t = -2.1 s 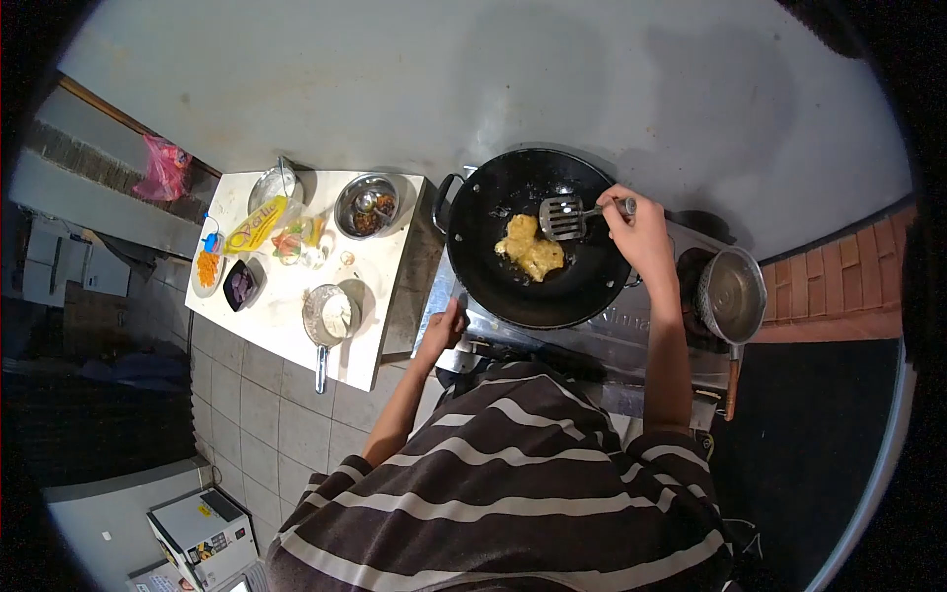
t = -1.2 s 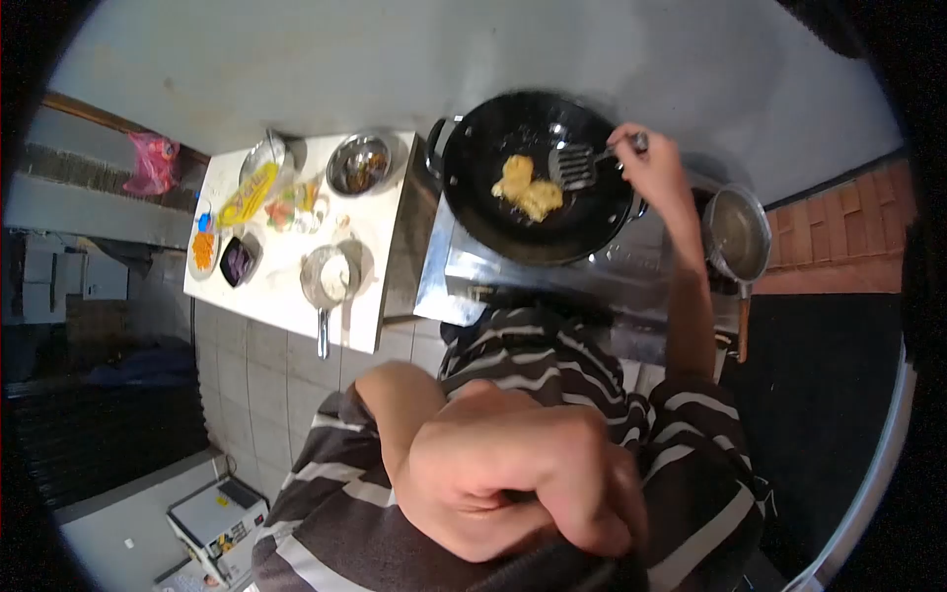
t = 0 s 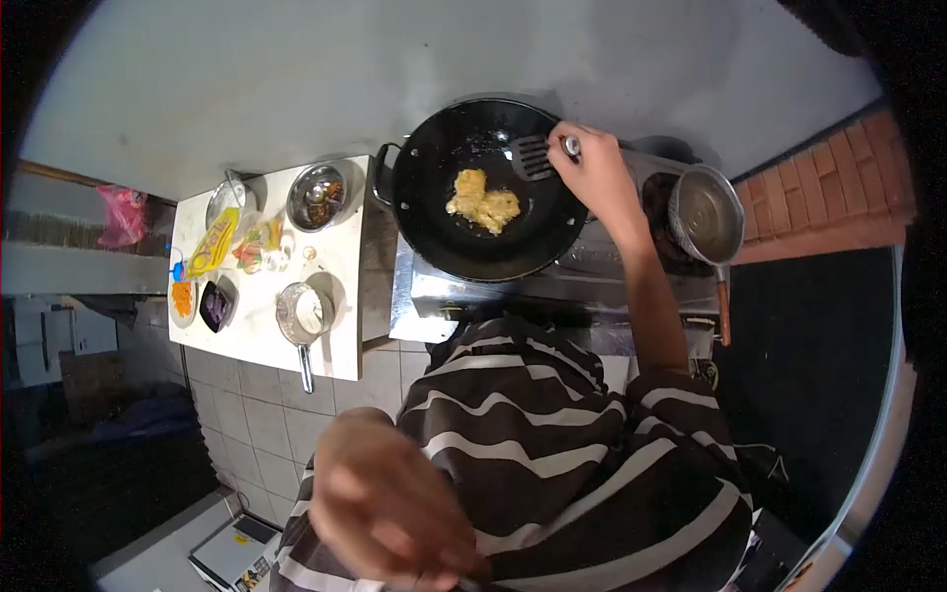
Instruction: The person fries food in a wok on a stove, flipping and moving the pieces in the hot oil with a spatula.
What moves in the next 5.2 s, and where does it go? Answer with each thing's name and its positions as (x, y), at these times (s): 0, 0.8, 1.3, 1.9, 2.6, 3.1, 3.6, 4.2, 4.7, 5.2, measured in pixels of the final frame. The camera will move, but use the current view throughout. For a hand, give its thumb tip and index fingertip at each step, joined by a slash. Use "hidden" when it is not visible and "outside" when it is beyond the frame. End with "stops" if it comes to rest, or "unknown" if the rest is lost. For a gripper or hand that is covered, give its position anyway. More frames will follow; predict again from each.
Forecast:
metal slotted spatula: (546, 154) (524, 151) (520, 157) (544, 179) (553, 168) (545, 157) (551, 171) (558, 169) (545, 164) (537, 190)
left hand: (433, 568)/(434, 562) (447, 321)/(415, 291) (434, 344)/(412, 291) (446, 322)/(418, 291) (452, 331)/(419, 293) (453, 330)/(419, 292) (452, 329)/(419, 293) (448, 326)/(417, 294) (454, 329)/(419, 296) (457, 331)/(421, 298)
right hand: (559, 147)/(560, 140) (555, 139)/(555, 140) (559, 146)/(561, 150) (610, 161)/(597, 172) (586, 172)/(577, 179) (567, 174)/(568, 175) (588, 173)/(580, 183) (597, 195)/(591, 203) (565, 184)/(563, 187) (561, 191)/(564, 204)

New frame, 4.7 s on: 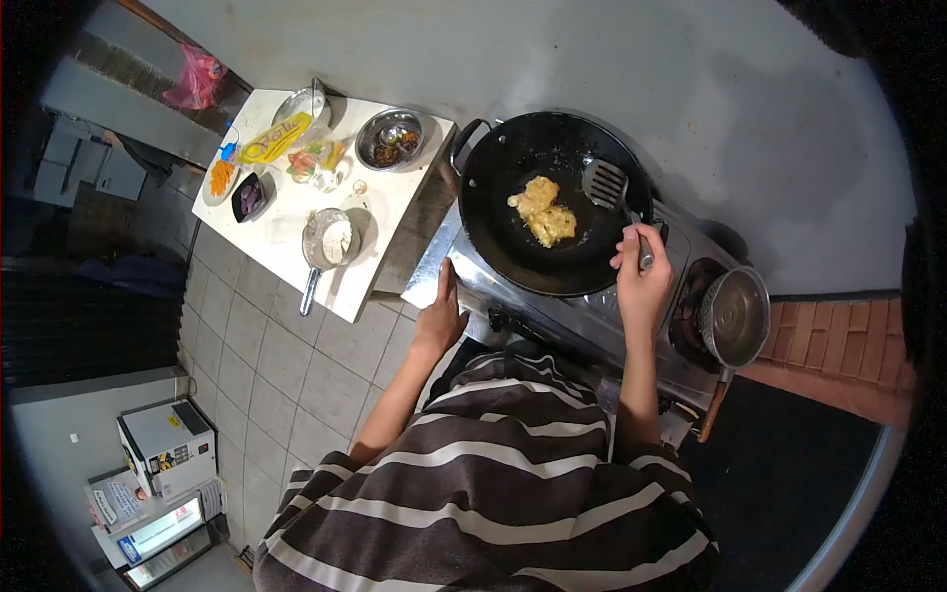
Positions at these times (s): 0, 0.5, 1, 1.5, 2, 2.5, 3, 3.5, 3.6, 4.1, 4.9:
metal slotted spatula: (621, 204) (604, 224) (625, 227) (615, 224) (607, 241) (625, 210) (584, 221) (582, 226) (581, 225) (584, 212) (606, 223)
knobbly golden fritter: (536, 195) (536, 195) (536, 195) (536, 195) (538, 198) (556, 197) (554, 192) (553, 192) (554, 191) (559, 178) (559, 189)
right hand: (631, 230)/(628, 231) (625, 235)/(622, 248) (640, 244)/(639, 253) (629, 234)/(631, 242) (623, 252)/(625, 264) (640, 259)/(641, 258) (600, 281)/(597, 269) (594, 291)/(587, 277) (593, 290)/(586, 276) (592, 273)/(585, 259) (620, 255)/(620, 249)

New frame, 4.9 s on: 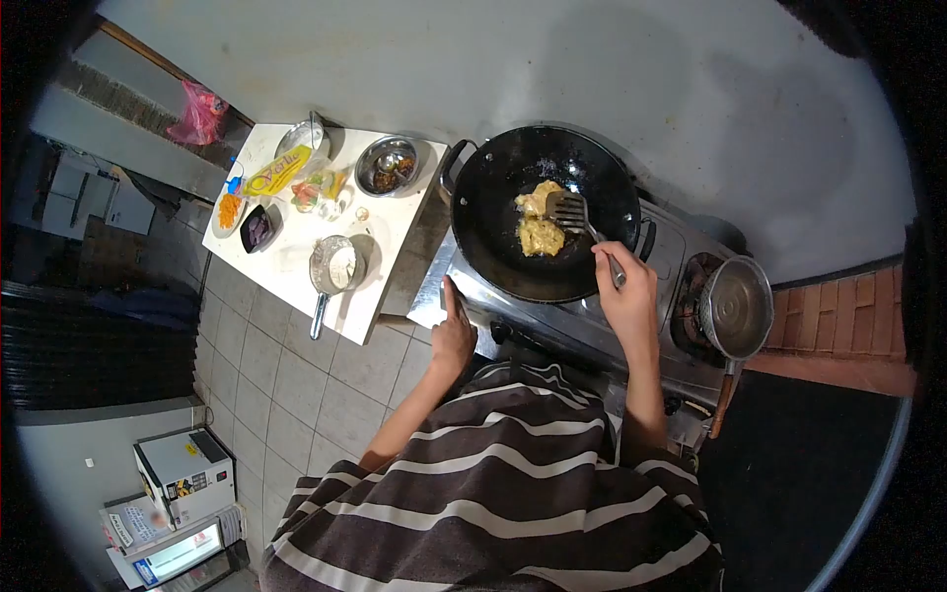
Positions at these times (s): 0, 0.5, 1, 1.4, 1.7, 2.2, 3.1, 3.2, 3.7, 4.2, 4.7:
metal slotted spatula: (586, 225) (574, 240) (570, 248) (580, 250) (595, 239) (605, 213) (568, 235) (566, 235) (553, 245) (564, 260) (568, 272)
round golden fritter: (540, 237) (526, 236) (516, 243) (526, 246) (534, 237) (534, 237) (519, 232) (513, 231) (506, 236) (521, 248) (524, 253)
right hand: (602, 255)/(602, 249) (598, 259)/(596, 262) (611, 271)/(603, 273) (612, 271)/(605, 272) (609, 221)/(612, 232) (620, 161)/(627, 182) (616, 223)/(605, 231) (613, 228)/(602, 234) (588, 290)/(583, 289) (593, 336)/(593, 334) (588, 357)/(587, 348)

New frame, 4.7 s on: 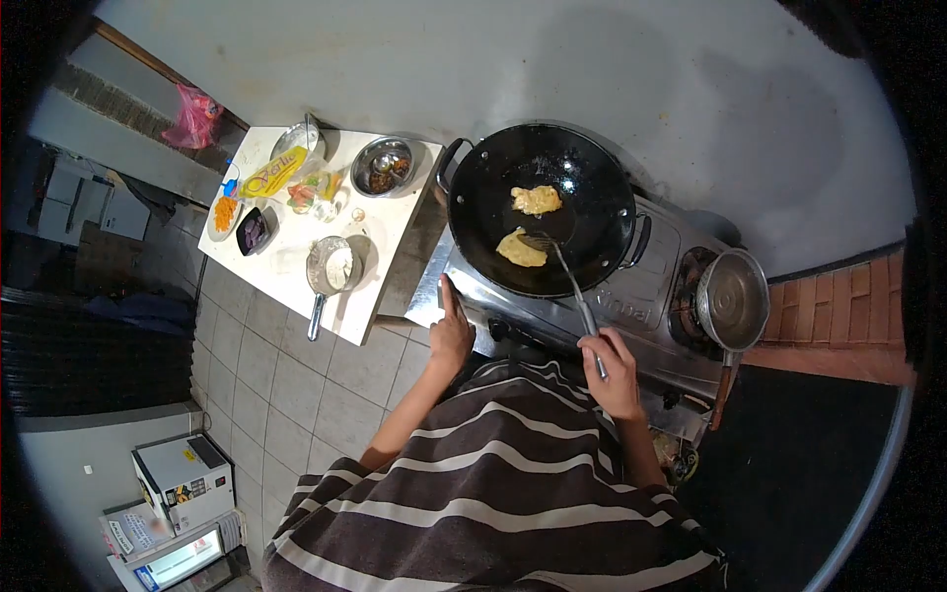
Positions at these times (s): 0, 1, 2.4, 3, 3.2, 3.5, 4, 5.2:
metal slotted spatula: (565, 266) (604, 231) (572, 227) (561, 229) (563, 231) (557, 231) (554, 226) (552, 206)
knobbly golden fritter: (536, 200) (536, 200) (536, 200) (536, 200) (536, 200) (536, 200) (536, 200) (506, 185)
round golden fritter: (521, 250) (528, 231) (528, 231) (528, 231) (528, 231) (528, 231) (528, 231) (508, 221)
left hand: (460, 319)/(447, 285) (466, 326)/(445, 283) (438, 276)/(437, 275) (440, 272)/(437, 275) (437, 272)/(435, 276) (436, 274)/(435, 277) (439, 284)/(425, 281) (443, 288)/(422, 275)
right hand: (587, 350)/(586, 341) (620, 258)/(623, 254) (582, 233)/(594, 234) (568, 233)/(584, 233) (571, 238)/(585, 235) (564, 234)/(580, 233) (565, 231)/(579, 232) (587, 207)/(582, 208)

